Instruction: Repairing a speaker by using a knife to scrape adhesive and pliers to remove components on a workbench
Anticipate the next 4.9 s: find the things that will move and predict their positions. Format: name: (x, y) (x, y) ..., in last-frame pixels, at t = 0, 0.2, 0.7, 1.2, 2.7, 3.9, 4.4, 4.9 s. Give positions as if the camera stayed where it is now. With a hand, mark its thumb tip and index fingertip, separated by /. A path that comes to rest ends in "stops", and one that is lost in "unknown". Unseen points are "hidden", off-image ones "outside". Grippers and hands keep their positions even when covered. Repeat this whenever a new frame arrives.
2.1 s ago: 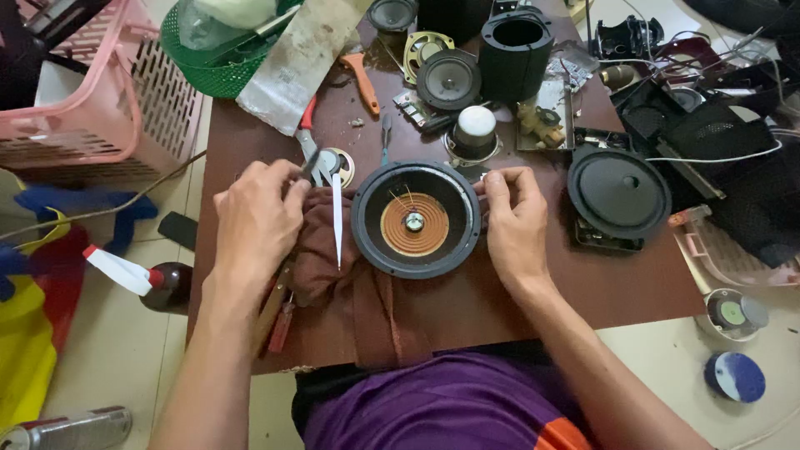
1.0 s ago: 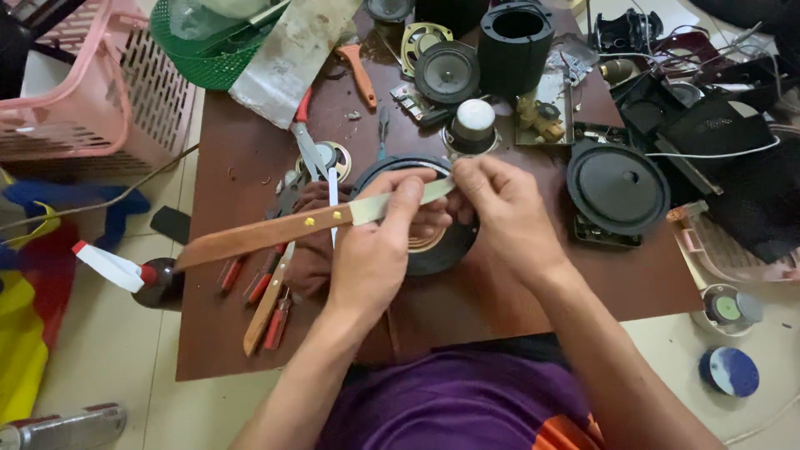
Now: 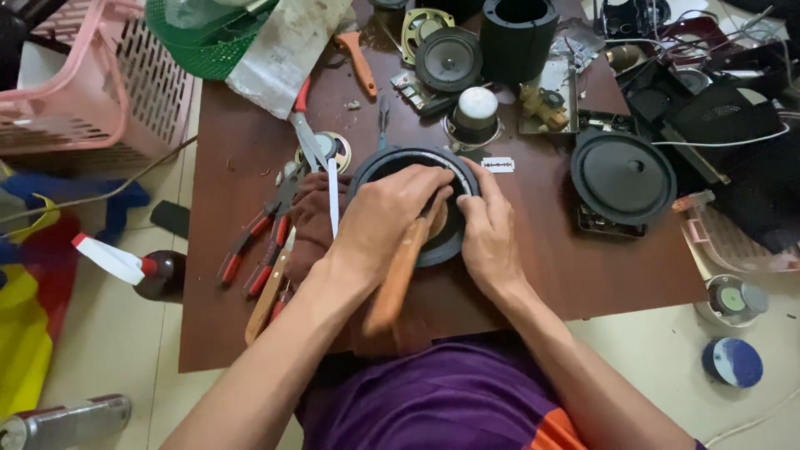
long knife with wooden handle: (412, 244) (415, 244) (380, 235) (389, 228) (403, 235) (416, 249) (397, 252) (324, 183)
left hand: (441, 180)/(444, 169) (447, 181)/(450, 167) (440, 176)/(449, 172) (428, 167)/(435, 164) (424, 170)/(429, 159) (448, 186)/(452, 172) (453, 190)/(459, 187) (407, 166)/(403, 162)
right hand: (466, 200)/(459, 158) (461, 198)/(453, 159) (462, 197)/(453, 160) (462, 196)/(450, 159) (462, 196)/(449, 159) (459, 187)/(442, 154) (462, 185)/(441, 152) (429, 180)/(427, 156)

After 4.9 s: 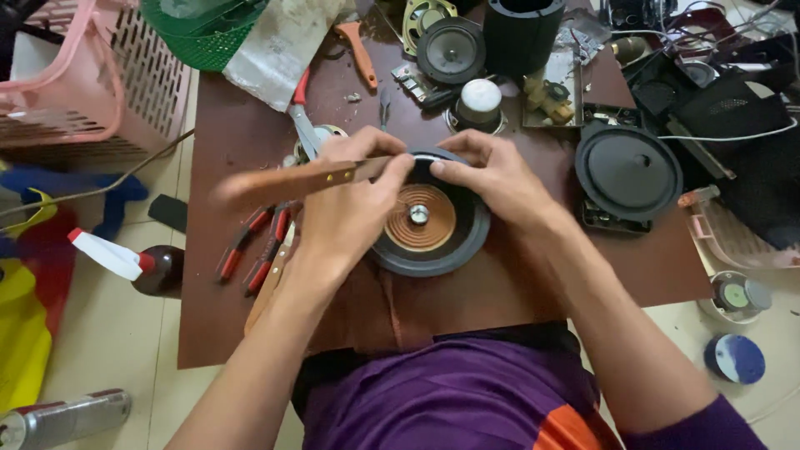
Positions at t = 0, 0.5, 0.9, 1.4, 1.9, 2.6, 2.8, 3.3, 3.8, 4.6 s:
long knife with wooden handle: (325, 176) (262, 172) (242, 178) (244, 177) (251, 166) (244, 155) (242, 155) (244, 151) (280, 131) (338, 209)
round black speaker frame with orange spider: (425, 212) (419, 211) (415, 211) (419, 208) (418, 208) (419, 208) (418, 209) (416, 208) (420, 209) (424, 231)
left hand: (410, 159)/(406, 154) (370, 165)/(362, 172) (355, 172)/(342, 179) (357, 169)/(344, 178) (363, 166)/(347, 172) (358, 169)/(343, 169) (357, 170)/(345, 174) (359, 165)/(349, 174) (381, 153)/(378, 160) (413, 157)/(407, 164)
right hand: (432, 173)/(430, 148) (367, 208)/(437, 133) (348, 235)/(432, 138) (359, 256)/(414, 144) (361, 256)/(413, 147) (369, 263)/(405, 133) (368, 263)/(402, 132) (368, 263)/(401, 135) (370, 262)/(401, 138) (463, 175)/(470, 171)

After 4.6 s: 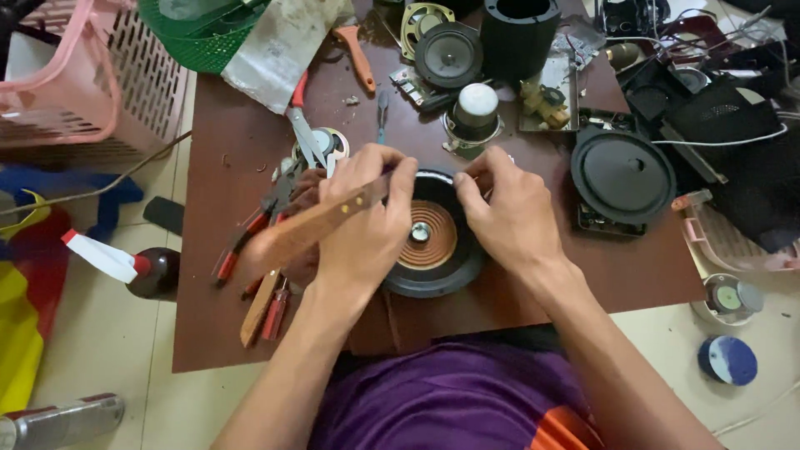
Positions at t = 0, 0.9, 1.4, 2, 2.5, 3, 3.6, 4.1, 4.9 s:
long knife with wooden handle: (338, 210) (390, 224) (417, 240) (410, 235) (414, 257) (424, 249) (383, 237) (393, 260) (380, 229)
round black speaker frame with orange spider: (422, 233) (411, 204) (408, 202) (408, 204) (406, 204) (406, 204) (406, 209) stops
left hand: (412, 158)/(406, 165) (441, 169)/(437, 164) (447, 174)/(440, 170) (437, 168)/(434, 164) (454, 186)/(452, 188) (447, 174)/(442, 177) (440, 179)/(443, 175) (454, 196)/(460, 193) (426, 171)/(428, 169)
right hand: (461, 177)/(467, 173) (455, 179)/(448, 170) (465, 164)/(442, 164) (460, 162)/(438, 160) (464, 162)/(444, 162) (463, 161)/(441, 162) (462, 163)/(446, 174) stops

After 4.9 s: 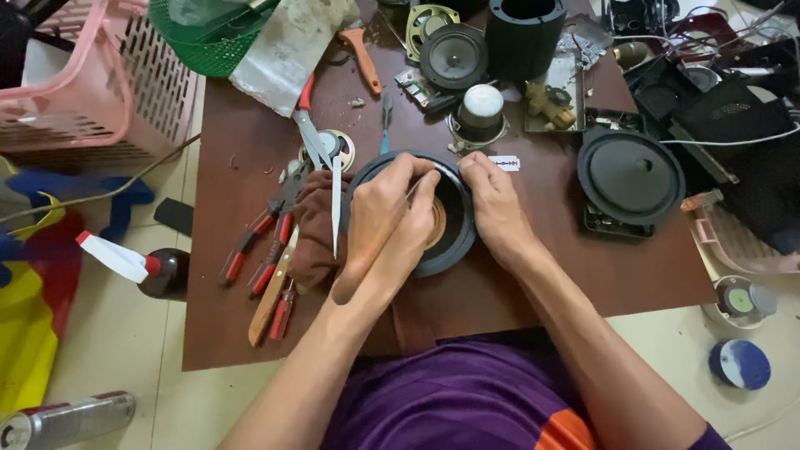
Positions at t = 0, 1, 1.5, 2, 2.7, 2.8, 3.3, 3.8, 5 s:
long knife with wooden handle: (385, 231) (272, 233) (302, 236) (255, 207) (248, 214) (249, 209) (248, 199) (253, 191) (236, 207)
left hand: (431, 173)/(433, 172) (358, 170)/(367, 182) (360, 196)/(365, 186) (339, 175)/(348, 189) (334, 185)/(336, 193) (333, 182)/(340, 194) (333, 178)/(346, 189) (338, 172)/(346, 186) (344, 190)/(342, 192)
right hand: (463, 167)/(454, 181) (366, 224)/(422, 167) (368, 243)/(431, 162) (354, 252)/(412, 144) (363, 258)/(405, 148) stops

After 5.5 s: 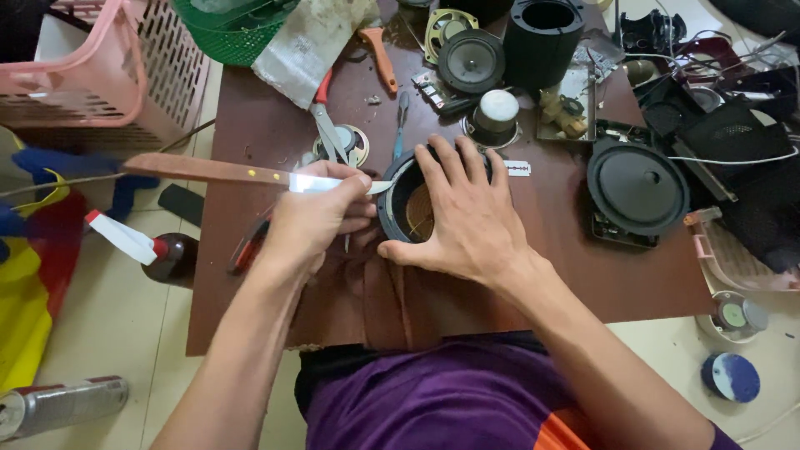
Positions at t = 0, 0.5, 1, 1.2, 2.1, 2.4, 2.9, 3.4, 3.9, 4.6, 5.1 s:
long knife with wooden handle: (262, 176) (263, 170) (258, 178) (261, 178) (256, 198) (256, 190) (258, 206) (258, 210) (256, 195) (264, 213) (281, 208)
round black speaker frame with orange spider: (436, 201) (437, 200) (437, 201) (439, 200) (441, 203) (445, 202) (445, 202) (444, 203) (444, 203) (442, 204) (450, 175)
left hand: (366, 180)/(361, 179) (368, 180)/(363, 180) (365, 182)/(363, 181) (367, 180)/(364, 181) (367, 188)/(364, 192) (364, 190)/(363, 188) (365, 195)/(360, 196) (365, 194)/(355, 198) (363, 197)/(362, 196) (377, 199)/(383, 199) (377, 189)/(380, 193)
right hand: (383, 255)/(420, 149) (385, 254)/(420, 149) (386, 256)/(418, 150) (387, 257)/(417, 152) (390, 204)/(427, 143) (373, 232)/(430, 143) (373, 229)/(430, 143) (374, 231)/(427, 146) (374, 232)/(427, 146) (399, 261)/(402, 154) (395, 227)/(404, 143)

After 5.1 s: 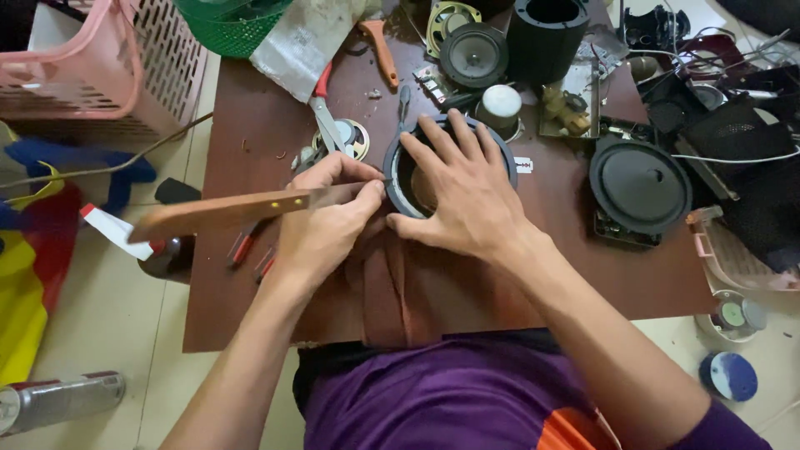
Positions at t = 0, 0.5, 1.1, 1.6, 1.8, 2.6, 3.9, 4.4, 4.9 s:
long knife with wooden handle: (278, 202) (308, 171) (284, 157) (312, 185) (280, 151) (330, 164) (427, 185) (444, 207) (446, 209)
left hand: (376, 184)/(378, 188) (379, 172)/(381, 172) (374, 165)/(376, 168) (377, 186)/(388, 184) (386, 180)/(390, 183) (425, 137)/(419, 141) (492, 161)/(496, 155) (501, 145)/(486, 142) (496, 136)/(477, 153)
right hand: (393, 223)/(403, 137) (392, 215)/(394, 129) (392, 212)/(396, 127) (396, 210)/(395, 131) (388, 209)/(396, 126) (507, 169)/(529, 173) (504, 163)/(496, 186) (502, 164)/(492, 168) (504, 164)/(499, 189)

